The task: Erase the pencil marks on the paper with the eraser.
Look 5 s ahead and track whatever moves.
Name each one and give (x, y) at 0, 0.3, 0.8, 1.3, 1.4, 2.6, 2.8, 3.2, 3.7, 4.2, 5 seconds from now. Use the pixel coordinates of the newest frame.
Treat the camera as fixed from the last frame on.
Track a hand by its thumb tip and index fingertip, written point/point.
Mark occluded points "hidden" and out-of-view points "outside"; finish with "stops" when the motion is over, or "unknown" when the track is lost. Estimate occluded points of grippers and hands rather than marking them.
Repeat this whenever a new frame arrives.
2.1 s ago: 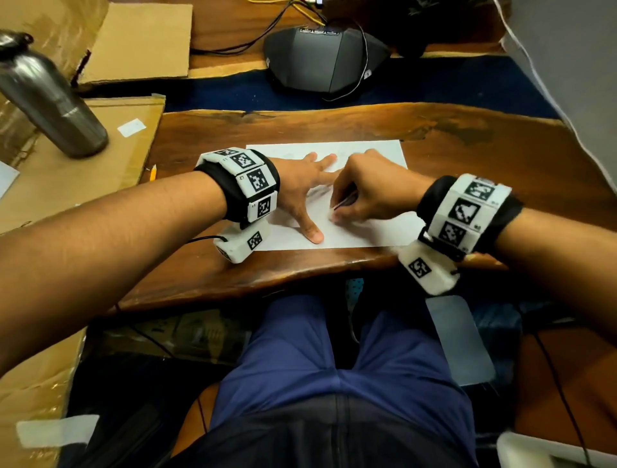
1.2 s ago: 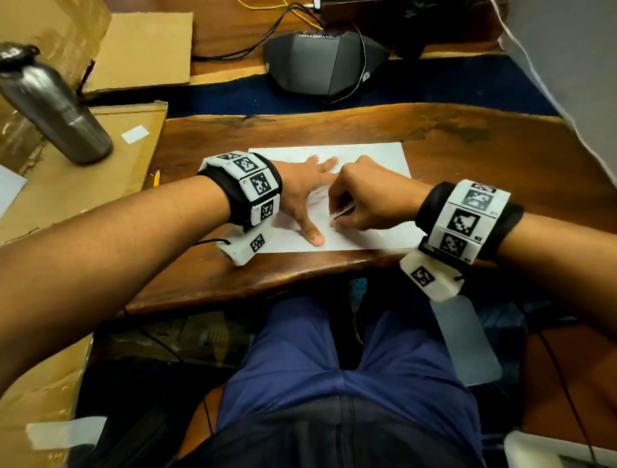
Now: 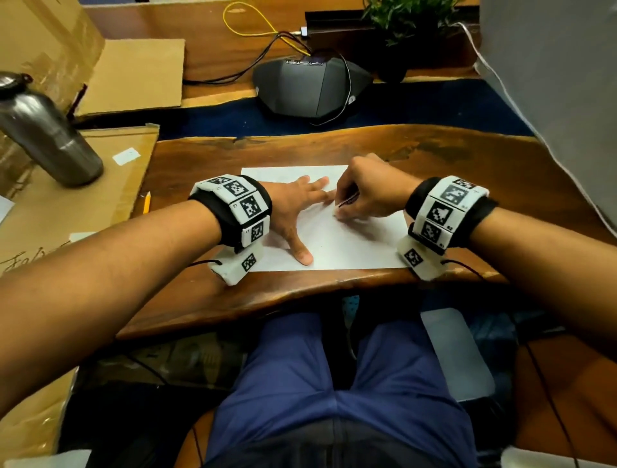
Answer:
small white eraser: (343, 204) (343, 203) (365, 193) (339, 201) (329, 226) (341, 191) (330, 227) (337, 229) (337, 222) (342, 216) (345, 221)
left hand: (308, 260)/(336, 192) (307, 261)/(336, 193) (309, 263)/(342, 200) (314, 251)/(333, 181) stops
right hand: (334, 214)/(340, 208) (334, 215)/(339, 207) (357, 203)/(365, 193) (334, 206)/(338, 203) (325, 230)/(330, 226) (340, 197)/(343, 196) (327, 238)/(331, 232) (334, 236)/(338, 230) (336, 231)/(339, 225) (340, 223)/(345, 217) (341, 229)/(346, 223)

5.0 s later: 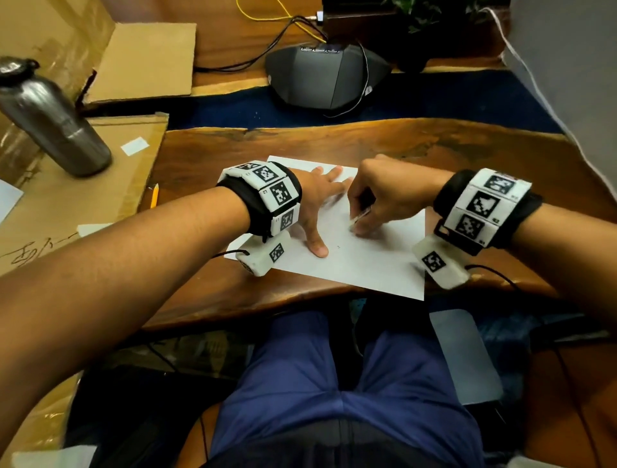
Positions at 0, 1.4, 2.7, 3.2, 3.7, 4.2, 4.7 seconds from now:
small white eraser: (358, 221) (390, 186) (394, 195) (358, 176) (348, 179) (349, 172) (367, 168)
left hand: (321, 254)/(350, 178) (320, 253)/(350, 176) (332, 259)/(359, 210) (347, 240)/(342, 170) (342, 244)/(343, 169) stops
right hand: (353, 228)/(359, 222) (382, 194)/(390, 193) (387, 207)/(395, 199) (354, 185)/(359, 179) (345, 189)/(352, 184) (346, 180)/(354, 177) (368, 178)/(377, 174)

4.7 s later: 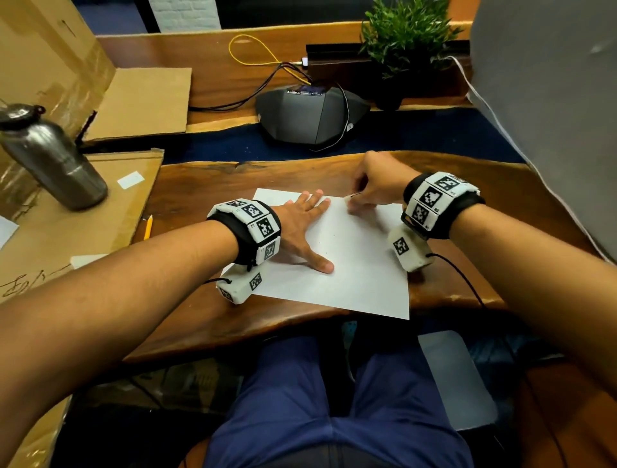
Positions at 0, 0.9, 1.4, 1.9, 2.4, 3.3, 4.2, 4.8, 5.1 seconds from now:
small white eraser: (350, 198) (373, 219) (373, 220) (373, 221) (342, 200) (338, 215) (343, 214) (356, 188) (333, 200)
left hand: (329, 270)/(328, 198) (324, 268)/(344, 223) (307, 295)/(338, 239) (330, 259)/(331, 190) (326, 264)/(325, 198) (326, 263)/(327, 199) (327, 263)/(329, 200) (324, 267)/(325, 197) (325, 268)/(321, 196)
right hand: (351, 207)/(359, 203) (370, 232)/(375, 225) (369, 232)/(375, 225) (367, 233)/(375, 225) (341, 204)/(350, 207) (337, 223)/(341, 218) (341, 221)/(346, 214) (351, 192)/(363, 190) (330, 207)/(338, 201)

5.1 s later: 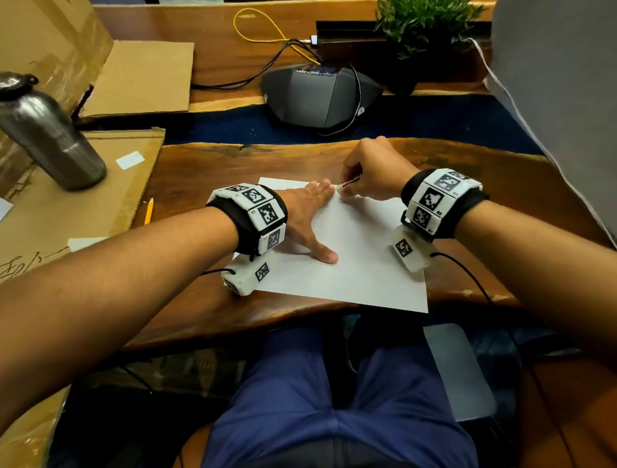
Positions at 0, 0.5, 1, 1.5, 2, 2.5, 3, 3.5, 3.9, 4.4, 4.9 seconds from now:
small white eraser: (343, 187) (343, 192) (349, 191) (353, 194) (394, 203) (393, 204) (392, 204) (392, 206) (391, 207) (333, 232) (323, 253)
left hand: (333, 258)/(330, 183) (332, 258)/(330, 183) (332, 259)/(330, 184) (332, 259)/(331, 185) (329, 253)/(336, 190) (344, 302)/(381, 249) (348, 269)/(368, 213) (342, 223)/(348, 168) (300, 275)/(332, 211) (298, 281)/(328, 206) (300, 282)/(328, 206)
right hand: (340, 195)/(348, 188) (339, 202)/(348, 196) (350, 199)/(357, 195) (352, 203)/(360, 197) (388, 213)/(394, 208) (388, 216)/(396, 207) (389, 216)/(396, 207) (387, 217)/(395, 208) (385, 218)/(392, 209) (337, 232)/(335, 232) (321, 257)/(324, 253)

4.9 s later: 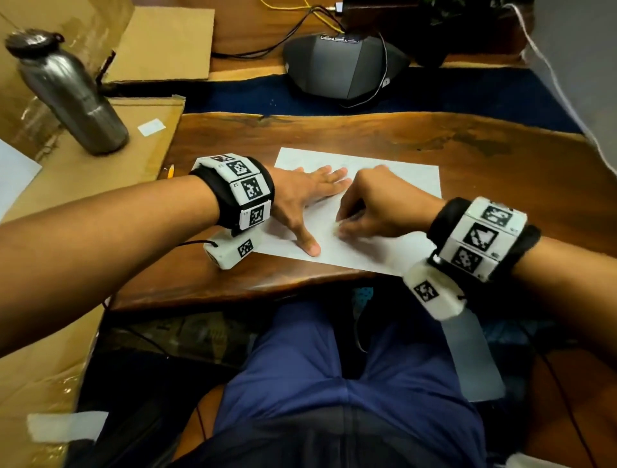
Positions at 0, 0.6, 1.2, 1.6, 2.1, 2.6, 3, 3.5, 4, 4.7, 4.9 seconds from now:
small white eraser: (341, 224) (331, 240) (345, 210) (332, 227) (340, 214) (338, 214) (322, 236) (341, 201) (382, 182) stops
left hand: (316, 252)/(348, 179) (317, 252)/(351, 180) (316, 251)/(351, 181) (317, 251)/(351, 181) (318, 253)/(351, 182) (320, 253)/(351, 182) (320, 252)/(343, 198) (318, 254)/(354, 181) (334, 232)/(350, 177) (345, 289)/(381, 249) (346, 239)/(370, 201)
right hand: (339, 228)/(342, 225) (332, 242)/(336, 240) (345, 212)/(347, 213) (332, 233)/(339, 232) (339, 219)/(344, 218) (335, 219)/(341, 218) (324, 241)/(329, 235) (341, 208)/(346, 205) (378, 192)/(386, 191) stops

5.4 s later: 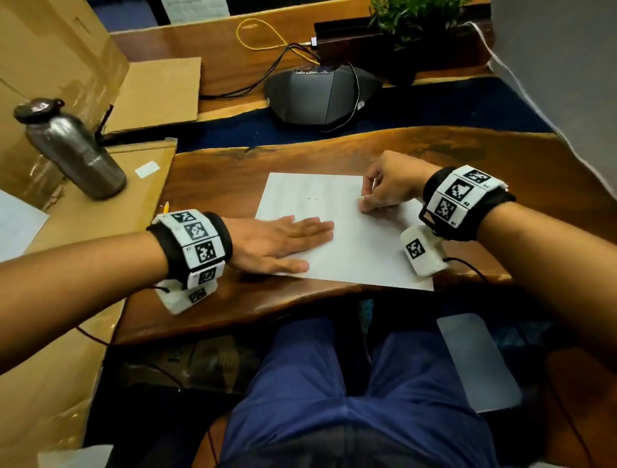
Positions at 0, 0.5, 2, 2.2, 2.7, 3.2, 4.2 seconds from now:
small white eraser: (362, 200) (348, 206) (335, 197) (324, 221) (332, 196) (323, 216) (324, 202)
left hand: (309, 267)/(332, 233) (312, 255)/(319, 181) (310, 260)/(329, 188) (309, 259)/(325, 190) (309, 261)/(326, 187) (309, 260)/(326, 191) (309, 260)/(319, 184)
right hand: (358, 208)/(368, 203) (344, 214)/(353, 204) (333, 203)/(341, 198) (324, 227)/(331, 222) (334, 203)/(339, 199) (327, 221)/(330, 216) (322, 211)/(326, 204)

